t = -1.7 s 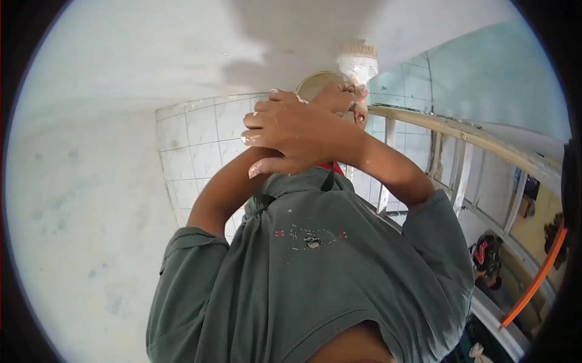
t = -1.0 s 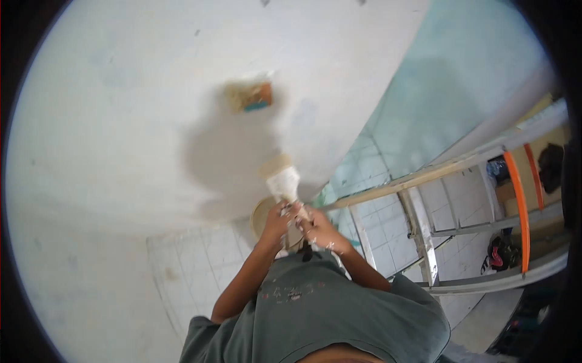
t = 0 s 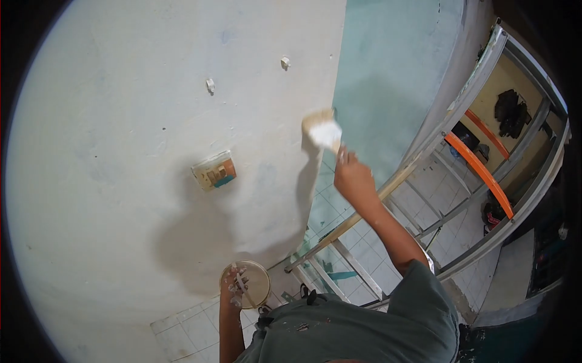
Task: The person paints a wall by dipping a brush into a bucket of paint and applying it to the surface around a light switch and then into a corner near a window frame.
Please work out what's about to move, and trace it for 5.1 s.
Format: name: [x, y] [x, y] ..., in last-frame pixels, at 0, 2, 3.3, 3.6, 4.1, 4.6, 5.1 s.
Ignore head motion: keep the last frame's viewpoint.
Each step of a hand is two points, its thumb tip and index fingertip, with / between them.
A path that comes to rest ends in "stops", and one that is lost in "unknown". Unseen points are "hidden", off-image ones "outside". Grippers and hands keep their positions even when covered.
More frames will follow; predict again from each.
wide paintbrush with wooden handle: [329, 139] hidden [313, 72] [314, 202] [288, 230] [269, 250] [281, 240]
small paint bucket with handle: [248, 284] hidden [255, 250] [258, 218] [273, 243] [265, 243] [244, 263]

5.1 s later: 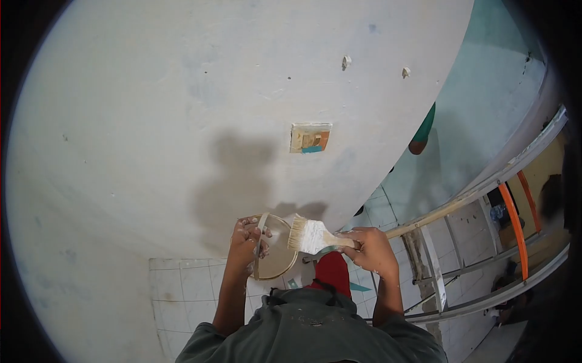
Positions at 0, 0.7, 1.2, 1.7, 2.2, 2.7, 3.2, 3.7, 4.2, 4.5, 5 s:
wide paintbrush with wooden handle: [320, 238] [324, 178] [397, 50] [405, 56] [347, 68] [390, 19] [284, 85] outside [307, 59] outside [342, 20]
small paint bucket with handle: [271, 247] [244, 265] [247, 263] [232, 262] [229, 263] [213, 265] [213, 274] [211, 276] [212, 279] [212, 279] [219, 277]
left hand: [259, 226]/[257, 222] [227, 244]/[225, 238] [223, 248]/[220, 244] [218, 246]/[215, 241] [210, 246]/[208, 242] [198, 253]/[195, 249] [193, 261]/[190, 256] [195, 265]/[192, 262] [195, 267]/[192, 262] [193, 265]/[190, 260] [205, 259]/[202, 255]
right hand: [343, 249]/[341, 237] [361, 199]/[362, 180] [413, 88]/[422, 78] [426, 98]/[433, 92] [365, 105]/[376, 99] [400, 69]/[415, 61] [324, 107]/[334, 98] outside [361, 90]/[363, 96] outside [383, 54]/[386, 48]

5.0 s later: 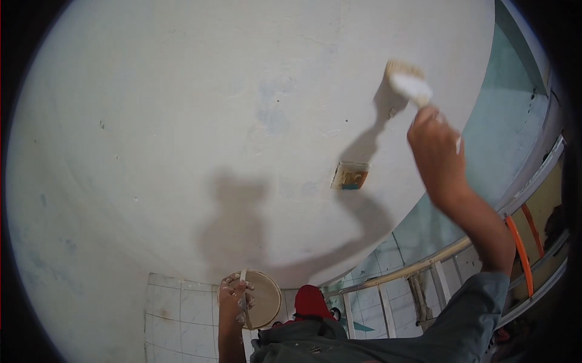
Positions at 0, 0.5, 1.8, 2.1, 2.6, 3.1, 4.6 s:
wide paintbrush with wooden handle: [415, 91] [439, 66] [364, 110] [405, 2] [393, 15] [371, 53] [323, 74]
small paint bucket with handle: [254, 299] [269, 285] [302, 279] [300, 286] [289, 286] [267, 289] [259, 285]
left hand: [242, 280]/[237, 276] [256, 270]/[250, 267] [280, 273]/[268, 274] [280, 275]/[268, 276] [272, 276]/[263, 275] [249, 274]/[245, 272] [247, 274]/[242, 271]
right hand: [437, 119]/[439, 115] [469, 73]/[471, 70] [399, 114]/[389, 100] [429, 45]/[419, 24] [431, 57]/[423, 37] [416, 86]/[404, 67] [368, 91]/[362, 79]

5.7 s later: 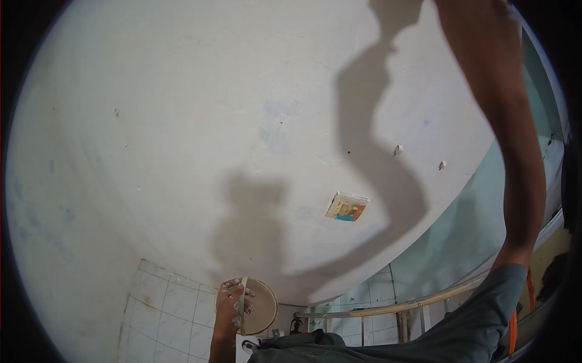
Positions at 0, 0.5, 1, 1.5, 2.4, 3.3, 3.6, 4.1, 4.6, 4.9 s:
wide paintbrush with wooden handle: hidden [413, 44] [383, 24] [359, 201] [371, 157] [351, 284] [314, 293] [301, 301] [280, 293] [283, 297]
small paint bucket with handle: [250, 306] [259, 304] [253, 307] [255, 311] [256, 307] [286, 297] [287, 295] [286, 301] [283, 306] [283, 306]
left hand: [241, 286]/[237, 282] [246, 288]/[242, 283] [239, 287]/[236, 283] [248, 293]/[243, 289] [249, 291]/[245, 286] [262, 282]/[265, 278] [249, 284]/[265, 277] [246, 306]/[257, 289] [241, 315]/[254, 294] [239, 316]/[253, 293]
right hand: [455, 24]/[461, 32] [449, 42]/[457, 53] [425, 25]/[424, 30] [400, 204]/[399, 199] [417, 196]/[408, 184] [360, 298]/[351, 300] [335, 306]/[337, 299] [324, 315]/[321, 306] [290, 304]/[288, 301] [272, 307]/[272, 308]

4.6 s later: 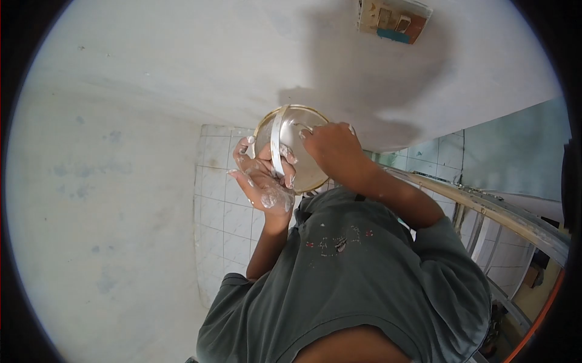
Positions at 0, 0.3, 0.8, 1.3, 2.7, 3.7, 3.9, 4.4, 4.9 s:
wide paintbrush with wooden handle: [304, 130] [308, 135] [316, 144] [354, 151] [381, 108] [372, 125] [380, 96] [370, 115] [368, 104]
small paint bucket with handle: [293, 150] [290, 150] [299, 144] [313, 147] [296, 142] [296, 139] [298, 138] [295, 142] [293, 139]
left hand: [226, 169]/[253, 136] [222, 171]/[250, 134] [228, 155]/[265, 126] [230, 134]/[267, 120] [251, 126]/[264, 121] [252, 127]/[264, 123] stops
right hand: [318, 145]/[315, 140] [299, 149]/[301, 151] [332, 151]/[331, 144] [396, 171]/[394, 164] [385, 139]/[380, 145] [370, 139]/[368, 149] [379, 123]/[375, 136] [368, 133]/[365, 144] [363, 127]/[361, 137]

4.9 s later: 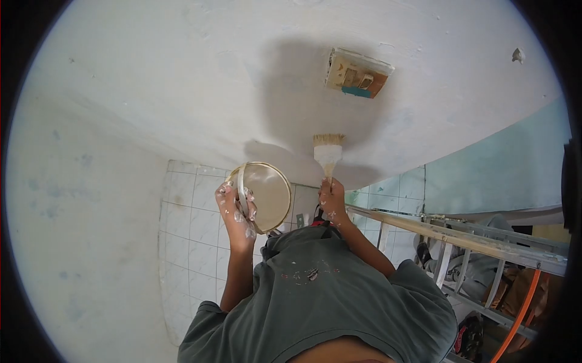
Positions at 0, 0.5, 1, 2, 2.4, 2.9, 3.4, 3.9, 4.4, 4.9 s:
wide paintbrush with wooden handle: [328, 158] [343, 134] [321, 164] [356, 134] [354, 168] [395, 145] [349, 171] [386, 166] [378, 178] [347, 175]
small paint bucket with handle: [261, 197] [262, 196] [262, 196] [264, 196] [269, 199] [271, 196] [271, 199] [270, 196] [274, 193] [263, 191]
right hand: [324, 178]/[322, 187] [337, 167]/[332, 182] [322, 177]/[320, 189] [351, 162]/[343, 178] [349, 182]/[344, 193] [386, 173]/[375, 188] [347, 185]/[343, 197] [384, 184]/[376, 199] [377, 191]/[367, 201] [359, 190]/[355, 206]

